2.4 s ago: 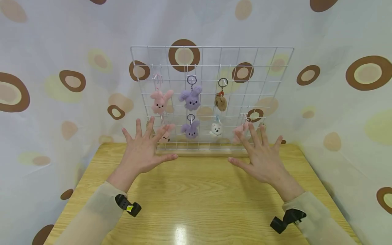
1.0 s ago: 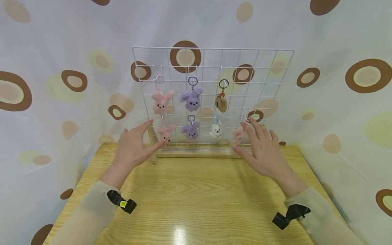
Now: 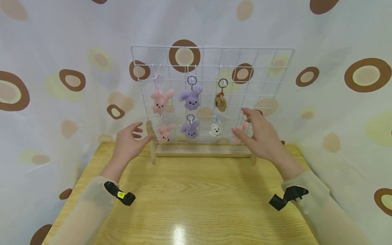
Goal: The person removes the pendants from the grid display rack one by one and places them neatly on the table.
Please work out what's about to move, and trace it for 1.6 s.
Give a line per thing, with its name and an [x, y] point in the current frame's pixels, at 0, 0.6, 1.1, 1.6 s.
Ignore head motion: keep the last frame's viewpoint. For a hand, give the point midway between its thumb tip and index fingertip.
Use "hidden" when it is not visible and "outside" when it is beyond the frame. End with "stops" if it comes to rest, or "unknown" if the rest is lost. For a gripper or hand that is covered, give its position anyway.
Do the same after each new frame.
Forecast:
right hand: [240, 119] [238, 107] [233, 101] [232, 99]

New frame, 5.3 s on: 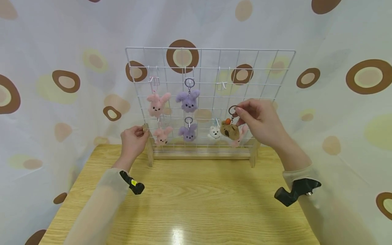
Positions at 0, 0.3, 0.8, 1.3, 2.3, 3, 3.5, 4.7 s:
brown capybara plush keychain: [230, 131] [232, 141] [234, 157] [237, 166] [241, 179] [240, 180] [240, 179] [235, 173]
right hand: [237, 112] [239, 124] [239, 141] [242, 152] [246, 167] [246, 169] [246, 166] [239, 160]

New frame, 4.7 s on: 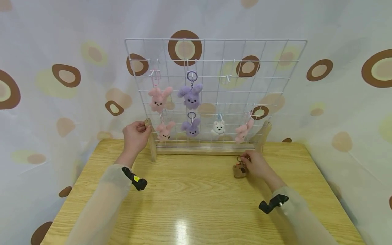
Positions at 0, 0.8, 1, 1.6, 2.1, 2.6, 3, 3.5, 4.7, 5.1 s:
right hand: [244, 157] [244, 156] [245, 156] [241, 152] [236, 148] [226, 134] [218, 118] [210, 106] [198, 86] [199, 81]

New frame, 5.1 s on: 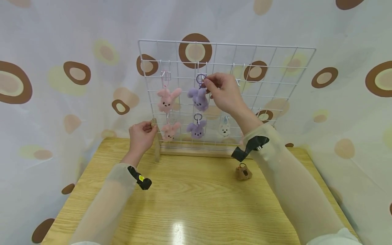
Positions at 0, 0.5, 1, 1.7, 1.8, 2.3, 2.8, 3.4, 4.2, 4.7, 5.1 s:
purple bunny plush keychain: [200, 99] [201, 101] [204, 115] [214, 139] [214, 142] [218, 152] [219, 162] [220, 174] [224, 179] [222, 177] [220, 176]
right hand: [208, 84] [210, 84] [211, 97] [219, 125] [221, 127] [225, 139] [225, 150] [225, 162] [230, 164] [226, 159] [222, 158]

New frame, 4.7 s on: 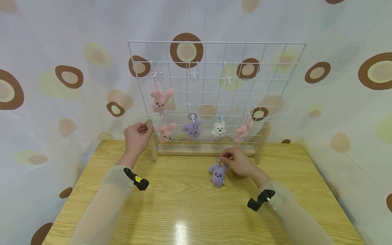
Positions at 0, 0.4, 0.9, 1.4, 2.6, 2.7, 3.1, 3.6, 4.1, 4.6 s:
right hand: [223, 158] [219, 157] [217, 157] [220, 157] [218, 156] [218, 155] [215, 149] [212, 139] [209, 128] [203, 121]

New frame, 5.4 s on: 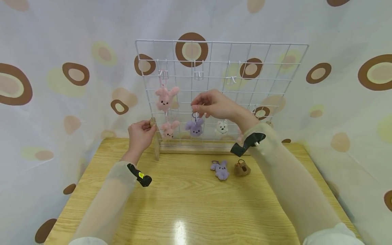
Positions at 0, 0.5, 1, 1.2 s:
right hand: [197, 109] [187, 102] [179, 94] [175, 93]

